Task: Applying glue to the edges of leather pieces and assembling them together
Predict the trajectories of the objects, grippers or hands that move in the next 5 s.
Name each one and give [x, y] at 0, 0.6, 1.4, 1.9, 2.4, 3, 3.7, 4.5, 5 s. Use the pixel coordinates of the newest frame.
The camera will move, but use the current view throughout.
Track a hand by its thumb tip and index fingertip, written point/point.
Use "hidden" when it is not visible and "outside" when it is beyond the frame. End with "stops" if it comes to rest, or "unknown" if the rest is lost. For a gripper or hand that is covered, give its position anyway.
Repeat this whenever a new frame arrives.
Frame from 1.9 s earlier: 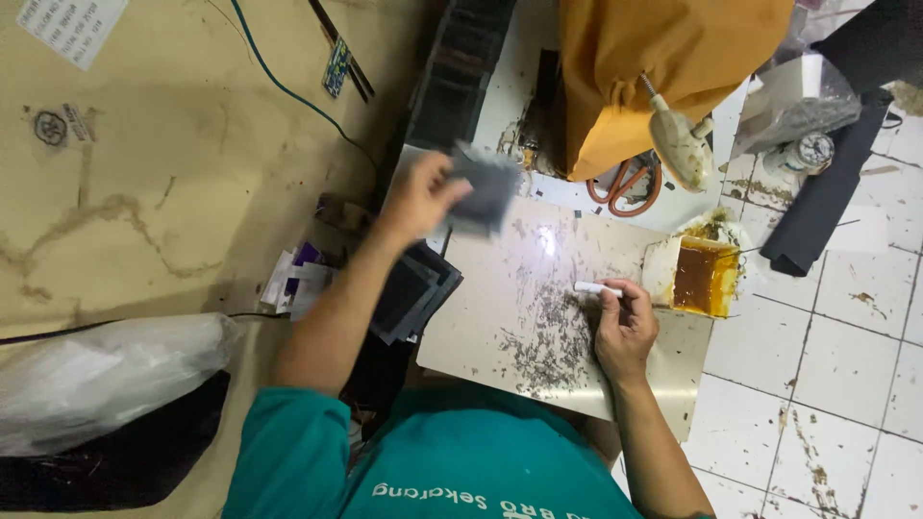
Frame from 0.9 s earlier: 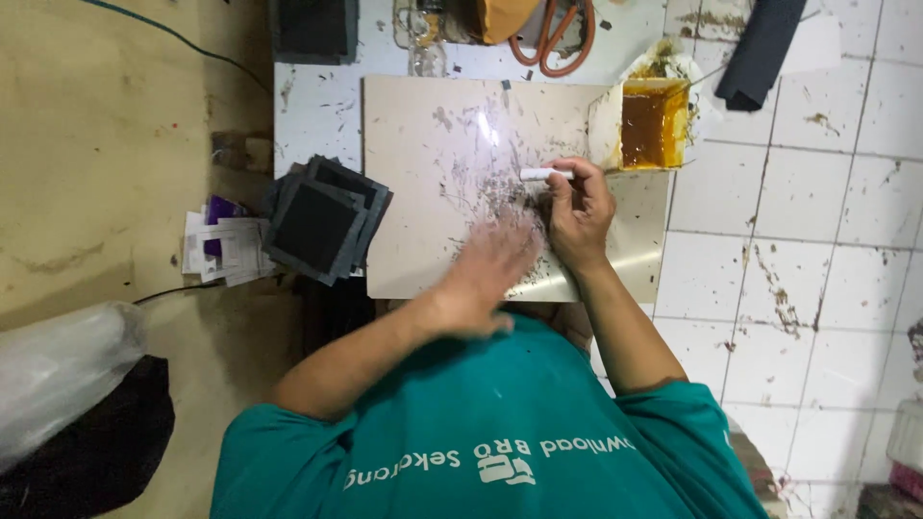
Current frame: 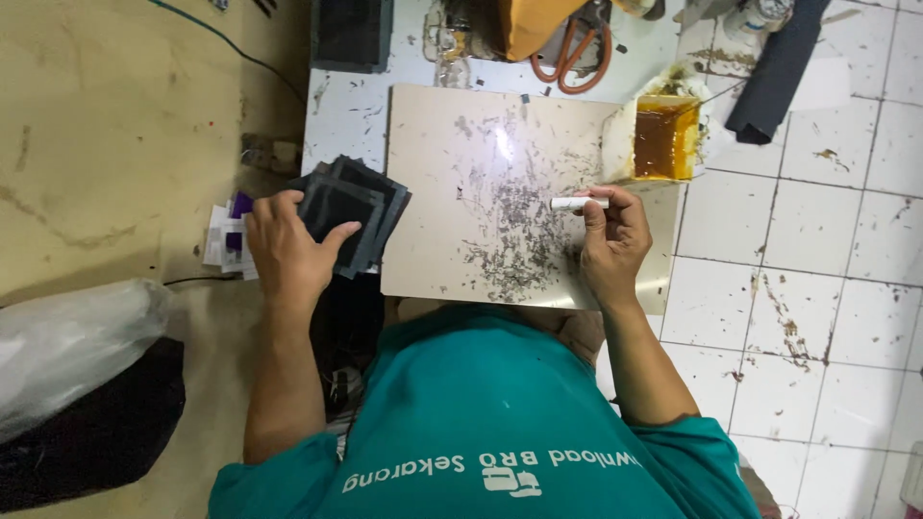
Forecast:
black square leather piece: [339, 222] [495, 236] [493, 239] [479, 236] [492, 226] [488, 211] [491, 204] [480, 206] [479, 201]
white glue applicator stick: [578, 203] [600, 204] [620, 202] [625, 206] [698, 182] [656, 144] [688, 143] [547, 175] [517, 172]
left hand: [354, 226]/[297, 197] [495, 212]/[508, 188] [477, 230]/[475, 181] [472, 225]/[457, 185] [472, 194]/[470, 189] [481, 182]/[483, 174] [503, 226]/[492, 185] [495, 234]/[489, 192] [492, 230]/[489, 189]
right hand: [591, 199]/[597, 189] [607, 203]/[612, 191] [628, 205]/[630, 192] [630, 208]/[636, 189] [712, 181]/[713, 165] [658, 138]/[656, 129] [695, 129]/[689, 119] [539, 180]/[531, 166] [519, 162]/[516, 157]

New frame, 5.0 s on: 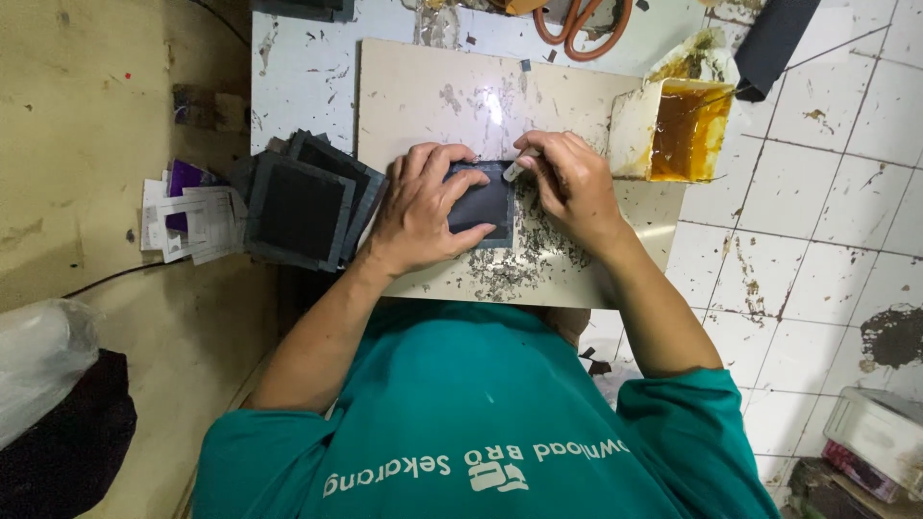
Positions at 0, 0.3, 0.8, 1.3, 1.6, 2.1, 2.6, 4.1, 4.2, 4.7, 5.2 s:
white glue applicator stick: [518, 167] [518, 204] [517, 228] [513, 190] [514, 210] [513, 172] [538, 163] [514, 223] [514, 231] stops
right hand: [521, 156]/[518, 149] [523, 193]/[517, 188] [515, 227]/[510, 215] [513, 188]/[509, 178] [518, 209]/[509, 201] [511, 170]/[509, 158] [539, 161]/[535, 151] [520, 229]/[508, 211] [522, 232]/[505, 218] stops

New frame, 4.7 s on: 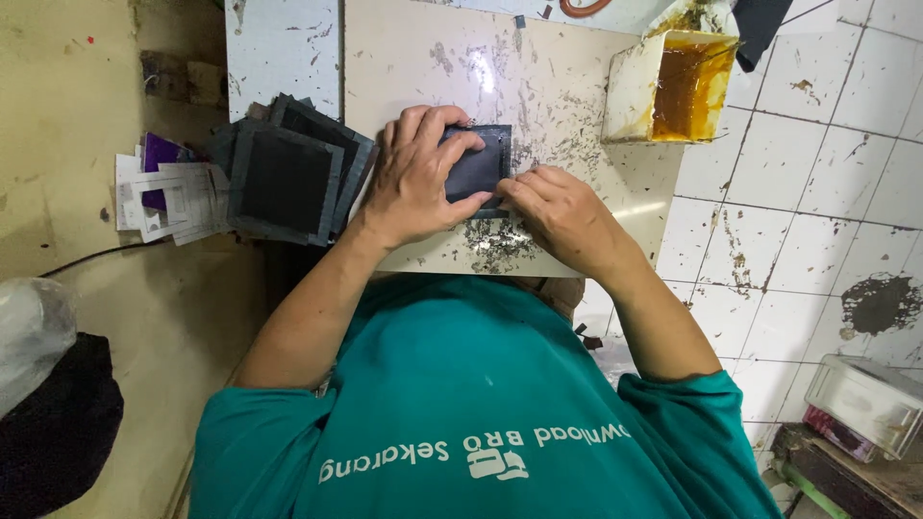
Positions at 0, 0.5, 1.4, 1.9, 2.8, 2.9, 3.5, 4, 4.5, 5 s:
black square leather piece: [470, 170] [472, 172] outside outside outside stops
black square leather piece: [286, 183] [286, 183] [286, 183] [286, 183] [292, 187] [297, 191] [457, 195] [458, 175] stops
white glue applicator stick: [505, 200] [510, 200] [551, 148] [551, 148] [722, 102] [714, 93] [719, 103] [668, 197] [504, 138] [499, 163]
left hand: [482, 200]/[478, 151] [483, 199]/[478, 150] outside outside [287, 192]/[228, 165] [254, 174]/[228, 170] [462, 154]/[470, 142] [477, 188]/[464, 143] [472, 202]/[463, 153] [471, 201]/[465, 151]
right hand: [513, 202]/[499, 191] [519, 206]/[499, 185] [566, 142]/[562, 134] [560, 145]/[562, 134] [726, 88]/[733, 85] [717, 81]/[720, 77] [722, 85]/[724, 81] [668, 185]/[667, 169] [506, 133]/[502, 122] [500, 155]/[494, 144]

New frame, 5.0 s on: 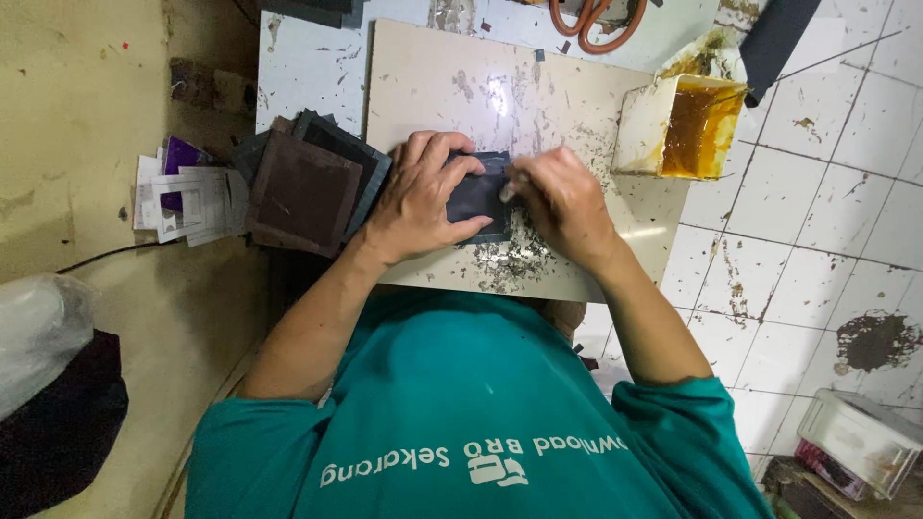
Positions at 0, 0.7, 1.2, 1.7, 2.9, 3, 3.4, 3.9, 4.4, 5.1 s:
black square leather piece: [472, 196] [472, 196] [473, 196] [469, 198] [471, 197] [470, 197] [471, 195] [471, 195] [472, 195] [452, 195]
white glue applicator stick: [512, 189] [511, 229] [507, 217] [510, 167] [515, 198] [511, 180] [512, 179] [510, 228] [508, 228] [574, 192]
left hand: [482, 223]/[479, 176] [482, 223]/[479, 177] [482, 224]/[478, 177] [480, 226]/[477, 177] [483, 223]/[478, 176] [482, 224]/[477, 177] [482, 221]/[478, 176] [482, 221]/[479, 176] [482, 224]/[480, 174] [452, 174]/[453, 151]
right hand: [513, 182]/[508, 171] [513, 231]/[506, 220] [503, 215]/[497, 204] [512, 168]/[509, 156] [522, 193]/[511, 186] [527, 176]/[516, 168] [525, 175]/[515, 166] [518, 234]/[500, 222] [514, 235]/[501, 222] [592, 192]/[592, 184]

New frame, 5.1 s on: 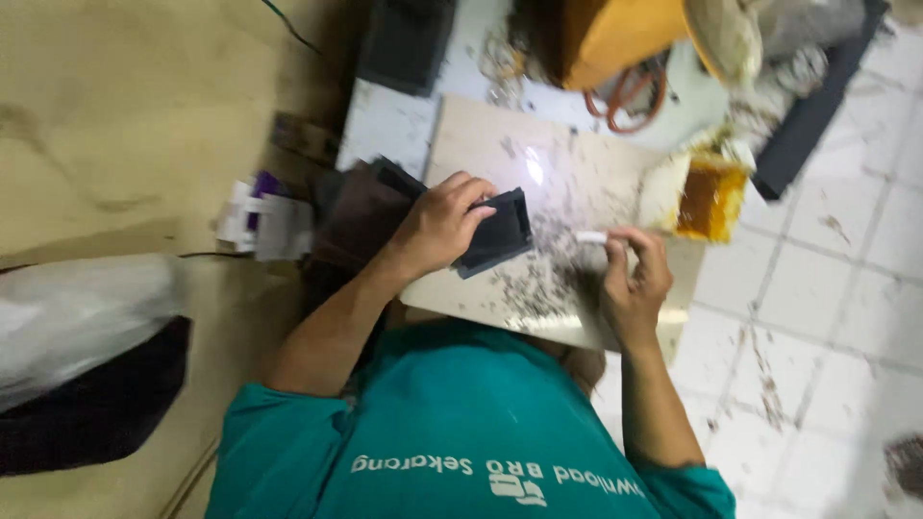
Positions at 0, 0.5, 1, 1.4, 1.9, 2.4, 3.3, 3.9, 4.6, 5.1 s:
black square leather piece: [490, 234] [397, 61] [409, 86] stops
brown square leather piece: [361, 216] [361, 216] [361, 216] [361, 216] [374, 218] [369, 221] [503, 243] [505, 233] stops
white glue applicator stick: [597, 236] [582, 237] [599, 235] [623, 255] [729, 205] [720, 208] [705, 278] [544, 206] [538, 239] [535, 261]
left hand: [493, 213]/[496, 195] [367, 37]/[361, 32] [488, 165]/[478, 135] [502, 291]/[501, 281] [392, 228]/[334, 183] [390, 225]/[332, 184] [521, 218]/[520, 212] [515, 247]/[514, 209] [513, 255]/[514, 208] [512, 258]/[512, 210]
right hand: [613, 237]/[613, 230] [593, 239]/[595, 231] [613, 239]/[616, 230] [634, 253]/[645, 250] [733, 195]/[738, 191] [728, 203]/[727, 190] [715, 258]/[708, 236] [552, 200]/[550, 192] [544, 236]/[539, 231] [536, 267]/[530, 257]

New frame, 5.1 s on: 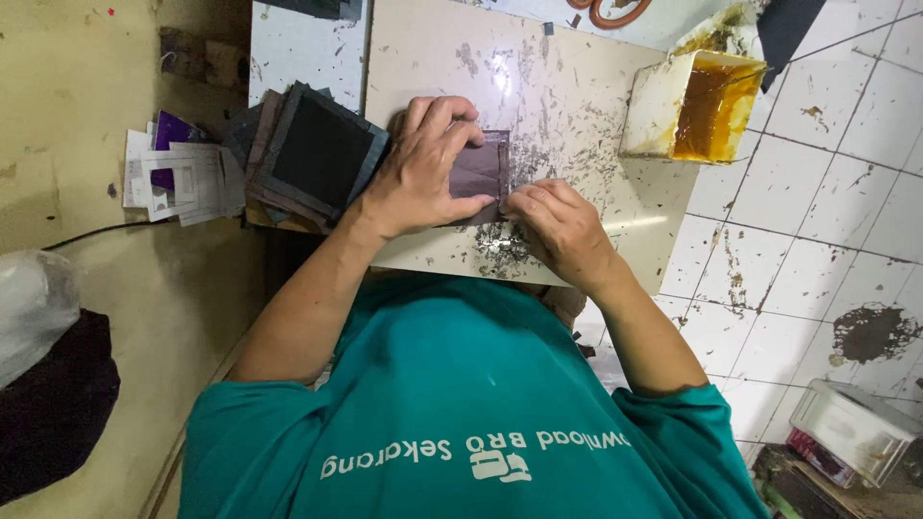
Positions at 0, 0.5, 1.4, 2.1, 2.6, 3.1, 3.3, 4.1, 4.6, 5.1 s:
brown square leather piece: [472, 174] [472, 176] [472, 178] [472, 176] [473, 175] [473, 176] [476, 178] outside outside outside
white glue applicator stick: [509, 208] [506, 169] [510, 161] [510, 184] [511, 205] [504, 208] [521, 192] [572, 173] [574, 172] [583, 188]
left hand: [483, 204]/[478, 146] [482, 204]/[478, 147] [481, 206]/[476, 149] [480, 203]/[478, 148] [482, 204]/[479, 146] [480, 200]/[473, 146] [481, 202]/[474, 135] outside outside [360, 181]/[277, 133]
right hand: [511, 214]/[503, 203] [513, 164]/[501, 155] [516, 156]/[505, 149] [519, 179]/[509, 168] [517, 206]/[503, 196] [513, 216]/[501, 199] [529, 213]/[520, 193] [590, 168]/[590, 160] [589, 171]/[591, 161] [599, 188]/[604, 174]

